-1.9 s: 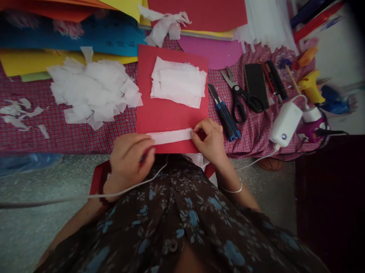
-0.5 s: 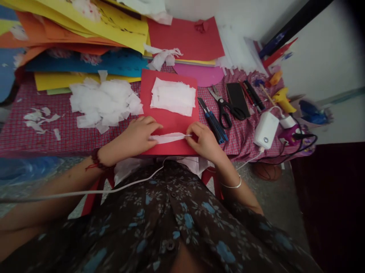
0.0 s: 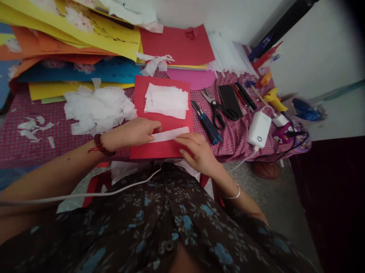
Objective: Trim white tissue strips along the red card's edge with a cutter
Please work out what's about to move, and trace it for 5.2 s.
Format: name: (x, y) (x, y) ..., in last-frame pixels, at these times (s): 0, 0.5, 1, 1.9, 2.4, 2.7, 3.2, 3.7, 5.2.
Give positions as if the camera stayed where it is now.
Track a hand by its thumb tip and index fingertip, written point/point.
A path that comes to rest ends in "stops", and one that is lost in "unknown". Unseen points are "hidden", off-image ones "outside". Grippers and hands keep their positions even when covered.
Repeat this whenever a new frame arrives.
white tissue strip: (167, 135) (166, 133) (167, 135) (157, 138) (154, 137) (154, 138) (154, 141) (166, 142) (167, 141)
blue and black utility knife: (206, 123) (206, 123) (206, 123) (206, 123) (206, 123) (206, 123) (206, 123) (206, 123) (188, 145)
left hand: (150, 137)/(156, 137) (150, 136)/(159, 128) (153, 141)/(150, 141) (134, 137)/(138, 139) (136, 133)/(135, 128) (137, 137)/(139, 135) (135, 145)/(135, 149) (163, 147)/(163, 149) (165, 140)/(161, 145)
right hand: (181, 148)/(172, 140) (178, 150)/(175, 137) (185, 145)/(179, 136) (178, 152)/(171, 148) (178, 152)/(172, 147) (179, 152)/(172, 147) (174, 148)/(169, 138) (179, 145)/(175, 144) (196, 148)/(186, 141)

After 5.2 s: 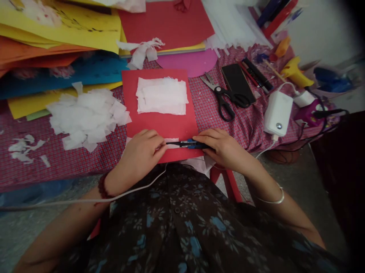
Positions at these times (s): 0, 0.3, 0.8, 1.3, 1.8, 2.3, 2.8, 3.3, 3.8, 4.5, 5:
white tissue strip: (168, 143) (173, 142) (169, 143) (166, 146) (167, 145) (153, 143) (153, 142) (154, 142) (155, 141) (158, 144) (176, 138)
blue and black utility knife: (192, 144) (193, 144) (194, 143) (193, 147) (195, 152) (195, 151) (194, 146) (195, 143) (195, 142) (198, 144) (216, 140)
left hand: (165, 142)/(162, 148) (167, 142)/(167, 142) (169, 153)/(173, 134) (169, 156)/(174, 139) (167, 156)/(173, 137) (134, 149)/(139, 137) (140, 152)/(145, 148) (147, 148)/(145, 149) (147, 145)/(144, 150) (149, 145)/(145, 148) (169, 138)/(166, 140)
right hand: (202, 146)/(190, 140) (202, 146)/(188, 140) (202, 146)/(189, 140) (202, 150)/(191, 143) (205, 158)/(195, 148) (204, 156)/(193, 147) (204, 149)/(190, 142) (205, 148)/(190, 141) (206, 146)/(191, 140) (208, 148)/(192, 142) (224, 144)/(209, 136)

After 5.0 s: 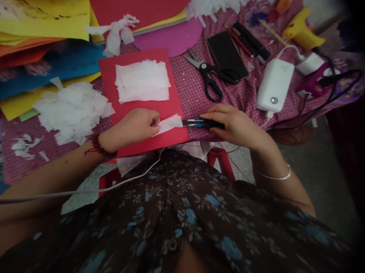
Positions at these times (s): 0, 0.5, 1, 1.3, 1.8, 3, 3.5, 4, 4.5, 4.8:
white tissue strip: (163, 126) (162, 127) (160, 131) (158, 131) (159, 131) (159, 131) (158, 132) (158, 130) (163, 128) (162, 128)
blue and black utility knife: (201, 123) (197, 121) (200, 121) (195, 122) (197, 129) (195, 125) (195, 131) (197, 130) (197, 126) (194, 126)
left hand: (155, 126)/(153, 129) (156, 127)/(153, 127) (177, 117)/(168, 117) (175, 117)/(168, 118) (176, 116)/(170, 122) (171, 118)/(178, 104) (174, 119)/(181, 105) (170, 116)/(173, 100) (162, 137)/(167, 120) (162, 137)/(167, 117)
right hand: (211, 126)/(195, 120) (207, 123)/(193, 118) (208, 123)/(193, 118) (206, 125)/(190, 120) (208, 132)/(194, 126) (204, 128)/(188, 122) (205, 134)/(190, 127) (209, 135)/(194, 128) (205, 131)/(191, 124) (203, 130)/(189, 123)

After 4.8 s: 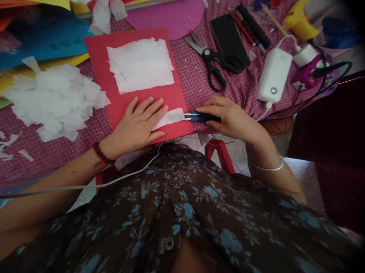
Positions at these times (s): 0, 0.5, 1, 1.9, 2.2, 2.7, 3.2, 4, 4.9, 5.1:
white tissue strip: (163, 120) (163, 120) (162, 113) (156, 124) stops
blue and black utility knife: (197, 117) (198, 117) (194, 116) (195, 114) (195, 114) (193, 114) (191, 112) (185, 109) (180, 110) (180, 111)
left hand: (165, 130)/(168, 108) (165, 129)/(167, 106) (166, 131)/(169, 115) (163, 110)/(154, 115) (161, 114)/(158, 116) (157, 114)/(155, 115) (153, 114)/(157, 114) (151, 114)/(158, 111) (155, 125)/(162, 114) (155, 124)/(161, 113)
right hand: (206, 121)/(192, 114) (206, 122)/(191, 114) (204, 122)/(191, 115) (203, 118)/(190, 112) (203, 118)/(191, 113) (203, 118)/(191, 114) (201, 115)/(189, 111) (196, 110)/(183, 106) (191, 110)/(177, 108) (190, 112)/(176, 110)

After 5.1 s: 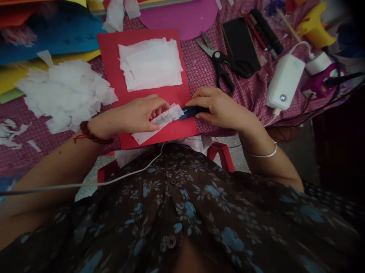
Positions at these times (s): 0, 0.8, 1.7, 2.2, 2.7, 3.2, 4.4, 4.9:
blue and black utility knife: (185, 112) (187, 118) (193, 122) (194, 121) (188, 118) (183, 120) (181, 120) (182, 123)
left hand: (160, 124)/(167, 113) (167, 110)/(163, 118) (171, 111)/(161, 118) (160, 117)/(162, 104) (161, 118)/(164, 103) (161, 117)/(164, 103) (158, 117)/(155, 120) (161, 117)/(167, 102)
right hand: (195, 114)/(182, 111) (197, 121)/(184, 117) (204, 125)/(190, 122) (204, 125)/(191, 121) (200, 120)/(186, 117) (192, 120)/(179, 117) (192, 122)/(177, 119) (194, 125)/(180, 124)

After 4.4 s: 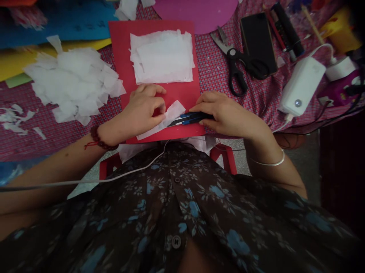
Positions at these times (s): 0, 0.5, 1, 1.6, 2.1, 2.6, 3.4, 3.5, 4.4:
blue and black utility knife: (188, 118) (189, 122) (192, 126) (193, 123) (190, 121) (184, 119) (183, 120) (183, 120) (190, 134)
left hand: (164, 113)/(161, 116) (168, 114)/(175, 98) (156, 97)/(166, 96) (153, 124)/(158, 109) (149, 121)/(158, 108) (150, 121)/(158, 108) (151, 122)/(159, 109) (150, 122)/(160, 108) (151, 116)/(158, 109)
right hand: (200, 121)/(185, 117) (201, 125)/(187, 122) (204, 129)/(191, 124) (205, 127)/(191, 123) (202, 125)/(188, 120) (195, 122)/(179, 118) (195, 121)/(180, 118) (195, 122)/(180, 119) (199, 139)/(190, 132)

